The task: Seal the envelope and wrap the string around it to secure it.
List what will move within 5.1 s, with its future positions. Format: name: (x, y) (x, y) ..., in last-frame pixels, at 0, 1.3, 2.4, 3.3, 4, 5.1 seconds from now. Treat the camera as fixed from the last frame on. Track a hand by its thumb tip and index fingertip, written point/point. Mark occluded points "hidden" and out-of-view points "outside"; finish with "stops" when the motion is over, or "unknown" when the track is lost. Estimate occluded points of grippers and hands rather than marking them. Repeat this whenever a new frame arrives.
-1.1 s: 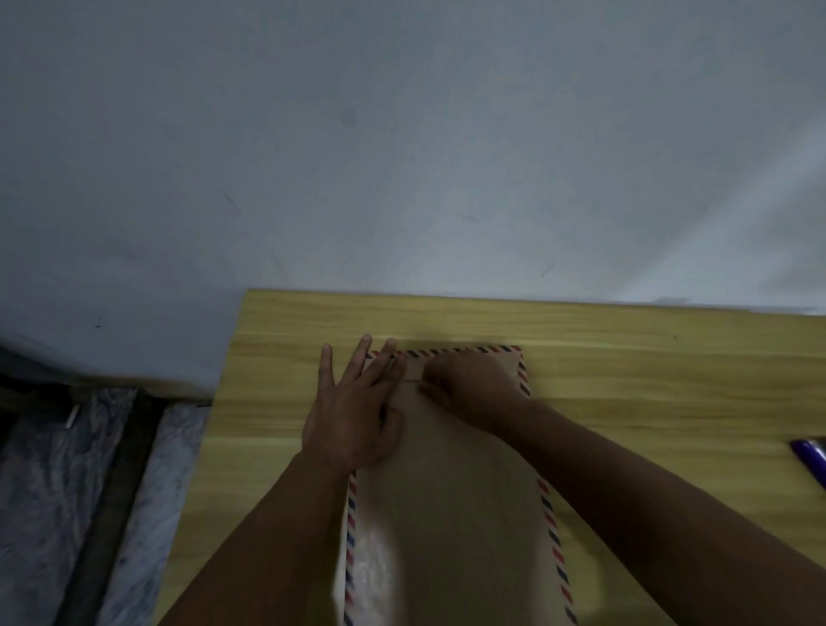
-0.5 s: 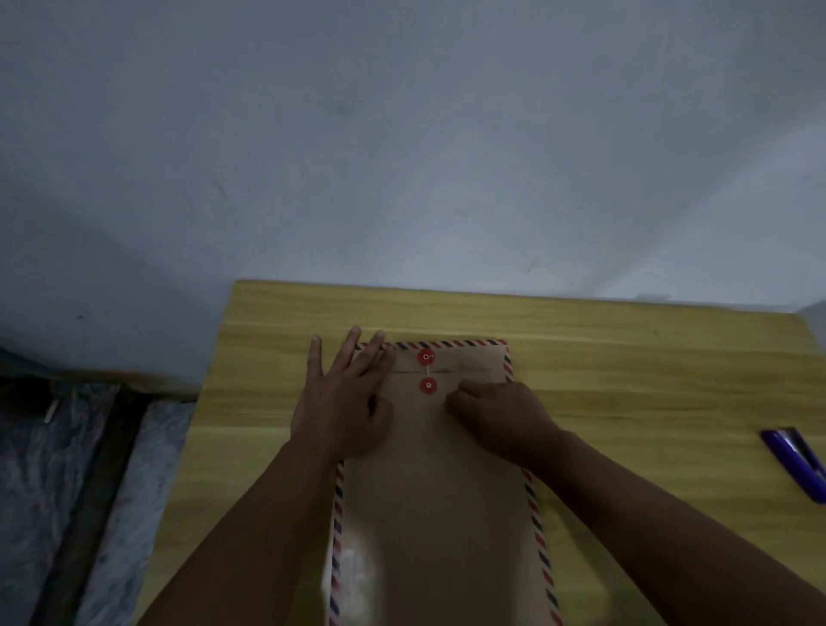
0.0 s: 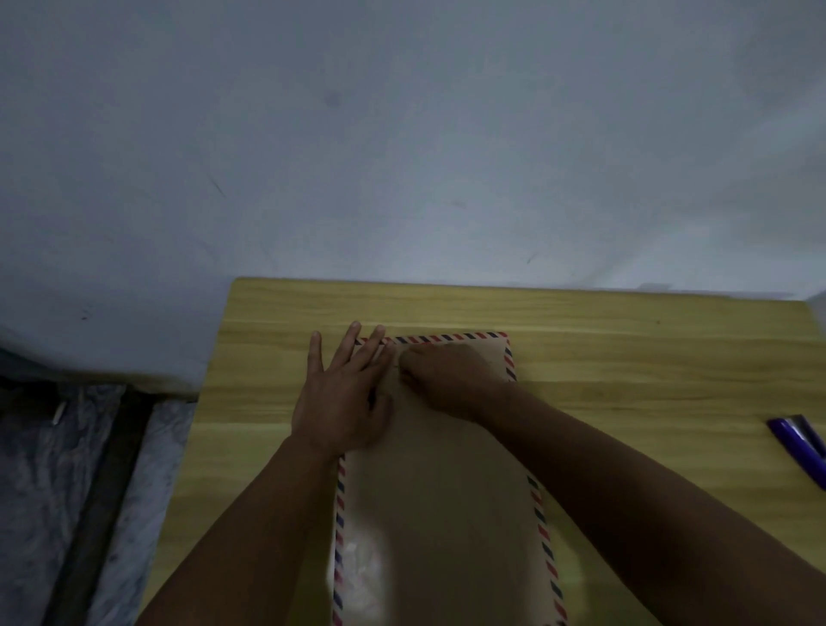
right hand: (403, 366)/(405, 362) (393, 337)/(403, 334) (456, 399)/(460, 390) (428, 411)/(425, 403) (410, 370)/(409, 365) (452, 343)/(456, 336)

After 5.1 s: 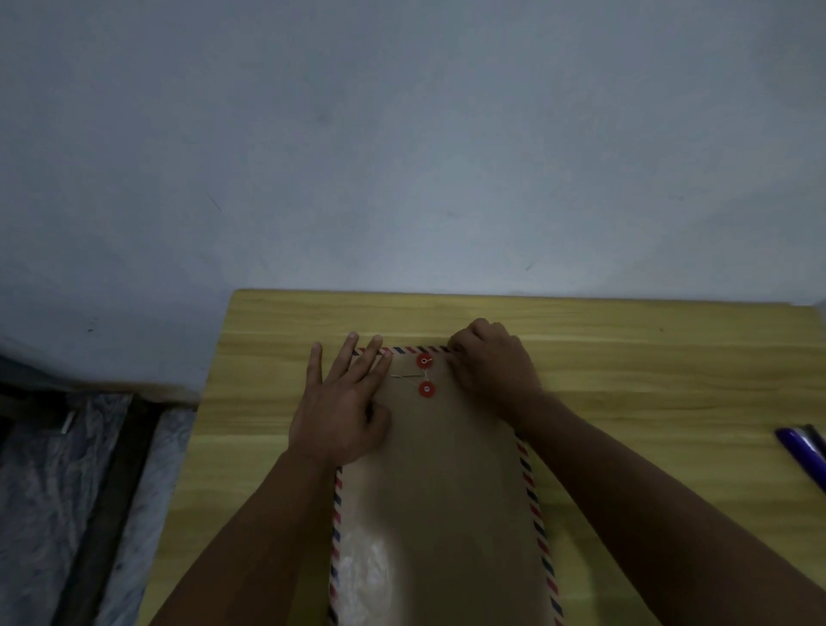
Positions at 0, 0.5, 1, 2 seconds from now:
brown string-tie envelope with striped border: (436, 488) (432, 489) (464, 528) (544, 500)
left hand: (383, 406)/(387, 351) (389, 396)/(386, 355) (566, 522)/(480, 409) (454, 457)/(437, 440)
right hand: (450, 353)/(454, 346) (489, 383)/(521, 351) (543, 407)/(575, 450) (645, 461)/(654, 422)

